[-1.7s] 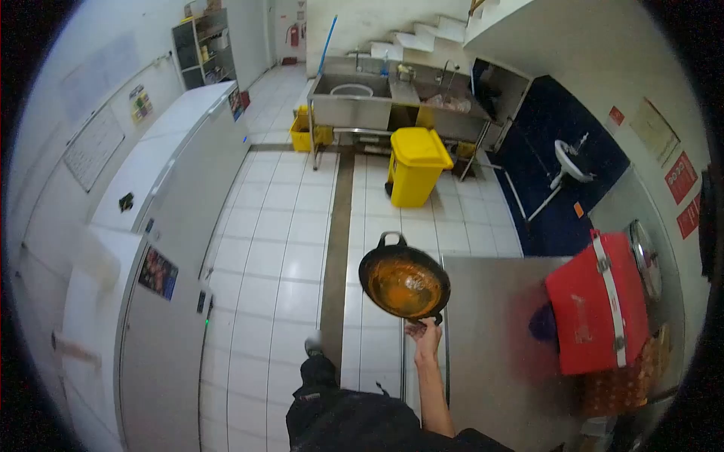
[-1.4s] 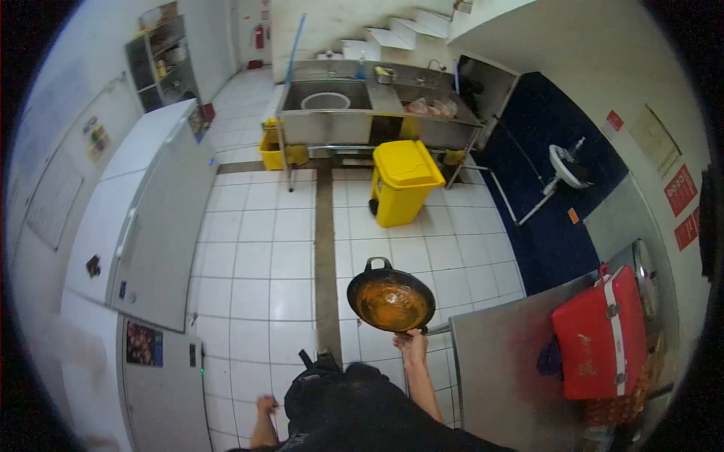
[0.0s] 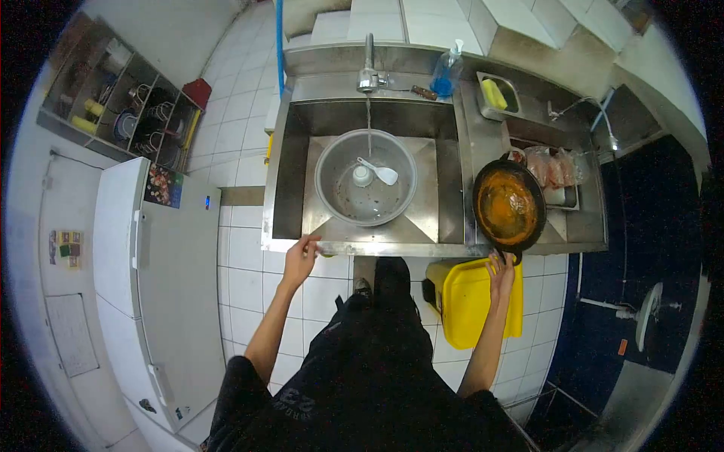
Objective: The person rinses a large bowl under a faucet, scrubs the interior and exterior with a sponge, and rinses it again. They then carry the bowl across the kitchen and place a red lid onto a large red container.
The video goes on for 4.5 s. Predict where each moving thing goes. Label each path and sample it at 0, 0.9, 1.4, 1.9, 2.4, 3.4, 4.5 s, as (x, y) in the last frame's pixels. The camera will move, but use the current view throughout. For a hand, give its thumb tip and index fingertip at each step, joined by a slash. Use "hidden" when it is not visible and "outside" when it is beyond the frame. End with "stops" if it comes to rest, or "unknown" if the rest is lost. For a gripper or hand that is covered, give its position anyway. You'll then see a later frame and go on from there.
white plastic rice paddle: (380, 172) (380, 149) (385, 172) (392, 186) (390, 165) (513, 229) (513, 229)
small white cup: (362, 176) (368, 172) hidden hidden hidden (505, 193) (505, 193)
left hand: (314, 244)/(319, 240) (371, 188)/(371, 170) (363, 194)/(355, 180) (389, 195)/(385, 186) (366, 174)/(374, 178) (408, 161)/(411, 159) (338, 214)/(339, 207)
right hand: (509, 255)/(504, 250) (383, 169)/(385, 159) (380, 186)/(382, 185) (386, 193)/(389, 192) (387, 170)/(390, 165) (525, 233)/(522, 237) (396, 181)/(397, 183)

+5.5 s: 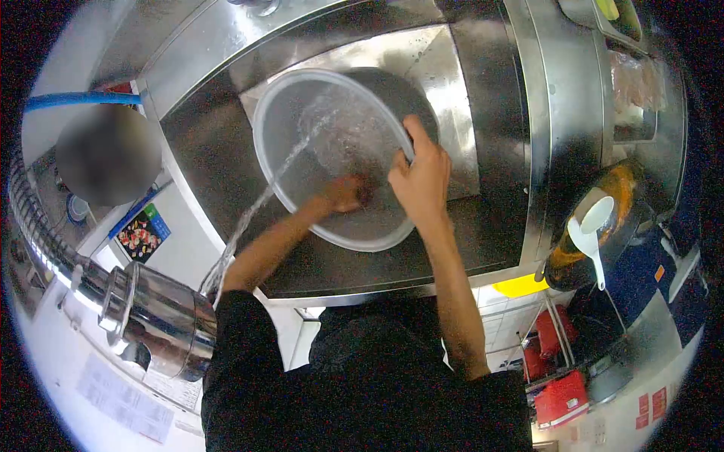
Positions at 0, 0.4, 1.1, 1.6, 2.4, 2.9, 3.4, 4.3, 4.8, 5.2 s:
large gray metal bowl: (343, 158) (344, 153) (348, 174) (349, 175) (330, 180) (329, 179) (329, 178) (324, 182) (335, 194) (329, 217)
left hand: (352, 193)/(357, 172) (306, 125)/(310, 104) (337, 174)/(327, 161) (339, 133)/(328, 119) (347, 193)/(339, 180) (323, 155)/(307, 142) (338, 166)/(332, 152) (338, 195)/(330, 185) (371, 285)/(364, 269) (249, 251)/(256, 245)
right hand: (405, 155)/(406, 129) (425, 152)/(434, 119) (420, 146)/(428, 145) (419, 151)/(427, 148) (398, 156)/(404, 154) (398, 159)/(406, 158) (399, 157)/(406, 154) (393, 158)/(399, 160) (399, 222)/(406, 221) (453, 286)/(450, 283)

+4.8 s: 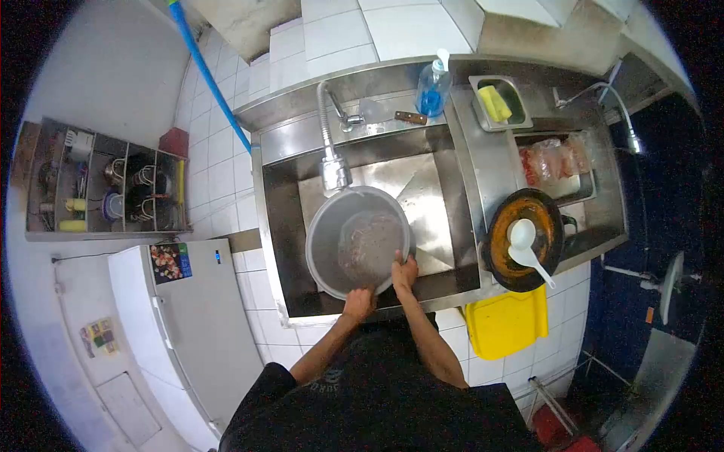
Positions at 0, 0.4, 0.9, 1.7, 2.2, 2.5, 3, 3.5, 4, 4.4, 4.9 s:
large gray metal bowl: (359, 243) (347, 259) (312, 256) (374, 276) (371, 247) (365, 251) (359, 224) (370, 232) (410, 193) (420, 192) (420, 192)
yellow and green sponge: (493, 103) (493, 103) (493, 103) (493, 103) (493, 103) (493, 103) (493, 103) (488, 99) (494, 135) (433, 176) (433, 113)
left hand: (377, 297)/(373, 287) (312, 242)/(310, 250) (240, 258)/(257, 262) (355, 244)/(343, 241) (390, 276)/(385, 273) (342, 180)/(352, 181) (351, 174)/(358, 184) (384, 209)/(385, 213) (431, 151)/(426, 152) (468, 43)/(456, 47) (466, 55)/(451, 58)
right hand: (397, 249)/(402, 256) (430, 272)/(428, 276) (426, 391)/(420, 392) (462, 365)/(457, 365) (459, 371)/(455, 374) (455, 328)/(455, 329) (479, 127)/(480, 127) (484, 98)/(500, 90) (492, 134)/(503, 122) (453, 171)/(432, 161) (454, 110)/(436, 101)

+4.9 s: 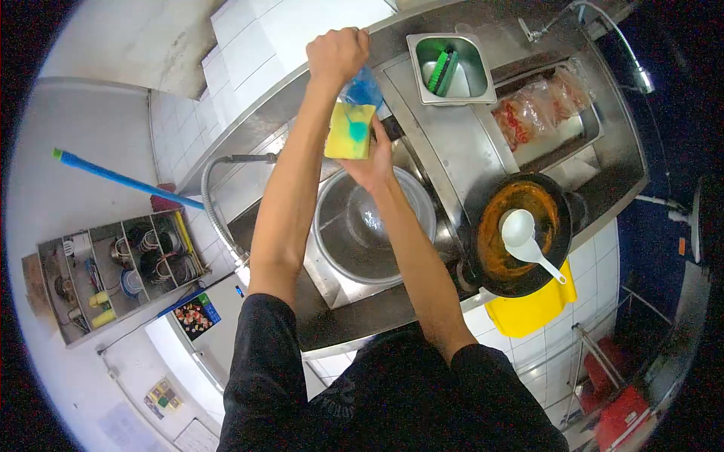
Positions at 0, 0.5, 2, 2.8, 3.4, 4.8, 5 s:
large gray metal bowl: (371, 220) (371, 220) (371, 220) (371, 220) (342, 219) (343, 233) (339, 235)
yellow and green sponge: (350, 131) (371, 185) (312, 222) (323, 226) (370, 249) (365, 278) (370, 286)
left hand: (366, 31)/(352, 42) (372, 185)/(364, 172) (312, 217)/(310, 206) (326, 225)/(319, 215) (371, 243)/(367, 241) (362, 281)/(362, 272) (362, 289)/(361, 275)
right hand: (377, 114)/(350, 111) (388, 188)/(368, 185) (317, 217)/(308, 217) (326, 220)/(321, 216) (377, 224)/(386, 223) (380, 256)/(384, 261) (372, 259)/(377, 264)

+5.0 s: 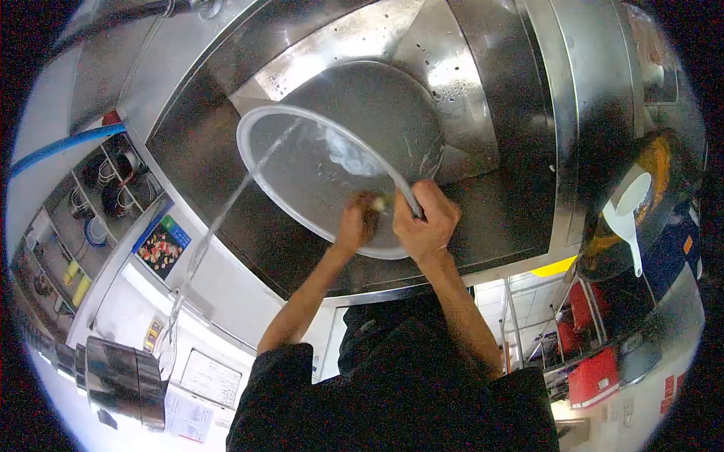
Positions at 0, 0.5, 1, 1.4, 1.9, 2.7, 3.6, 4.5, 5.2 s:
large gray metal bowl: (342, 162) (332, 165) (347, 151) (341, 151) (337, 151) (334, 150) (315, 158) (325, 166) (335, 167)
yellow and green sponge: (377, 205) (339, 168) (406, 102) (375, 171) (326, 119) (339, 94) (331, 181) (392, 144) (365, 211)
left hand: (365, 210)/(363, 189) (338, 180)/(335, 162) (415, 104)/(404, 87) (372, 165)/(352, 148) (339, 127)/(335, 118) (356, 106)/(352, 95) (338, 187)/(325, 176) (393, 143)/(382, 131) (363, 212)/(361, 195)
right hand: (403, 191)/(413, 204) (392, 187)/(406, 203) (425, 129)/(439, 122) (422, 133)/(430, 131) (416, 137)/(428, 129) (414, 134)/(420, 129) (386, 145)/(393, 145) (432, 114)/(403, 126) (407, 135)/(416, 133)

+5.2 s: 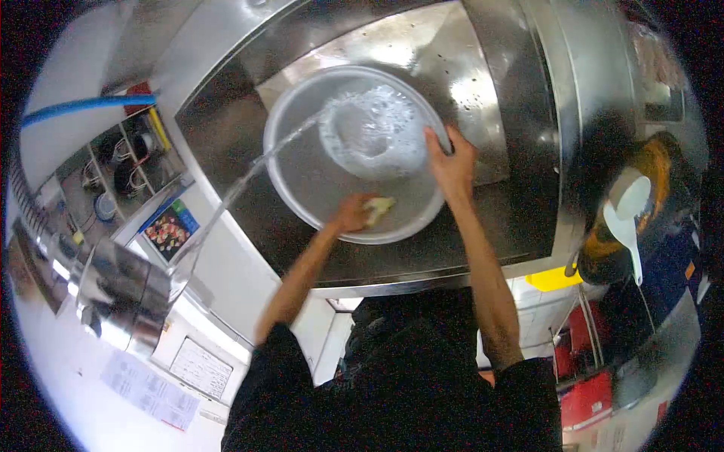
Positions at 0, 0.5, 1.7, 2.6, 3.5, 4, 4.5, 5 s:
large gray metal bowl: (358, 155) (359, 151) (331, 155) (359, 131) (355, 136) stops
yellow and green sponge: (378, 208) (385, 175) hidden hidden (342, 134) hidden hidden hidden
left hand: (376, 208)/(375, 193) (380, 185)/(378, 167) (400, 191)/(389, 176) (324, 117)/(324, 102) (311, 113)/(328, 106) (303, 109)/(305, 94) (274, 107)/(300, 88) (270, 114)/(309, 106)
right hand: (427, 131)/(435, 131) (402, 154)/(415, 164) (380, 159)/(392, 169) (441, 128)/(442, 132) (354, 96)/(365, 82) (327, 84)/(310, 67) (300, 115)/(289, 114) (315, 98)/(321, 120)

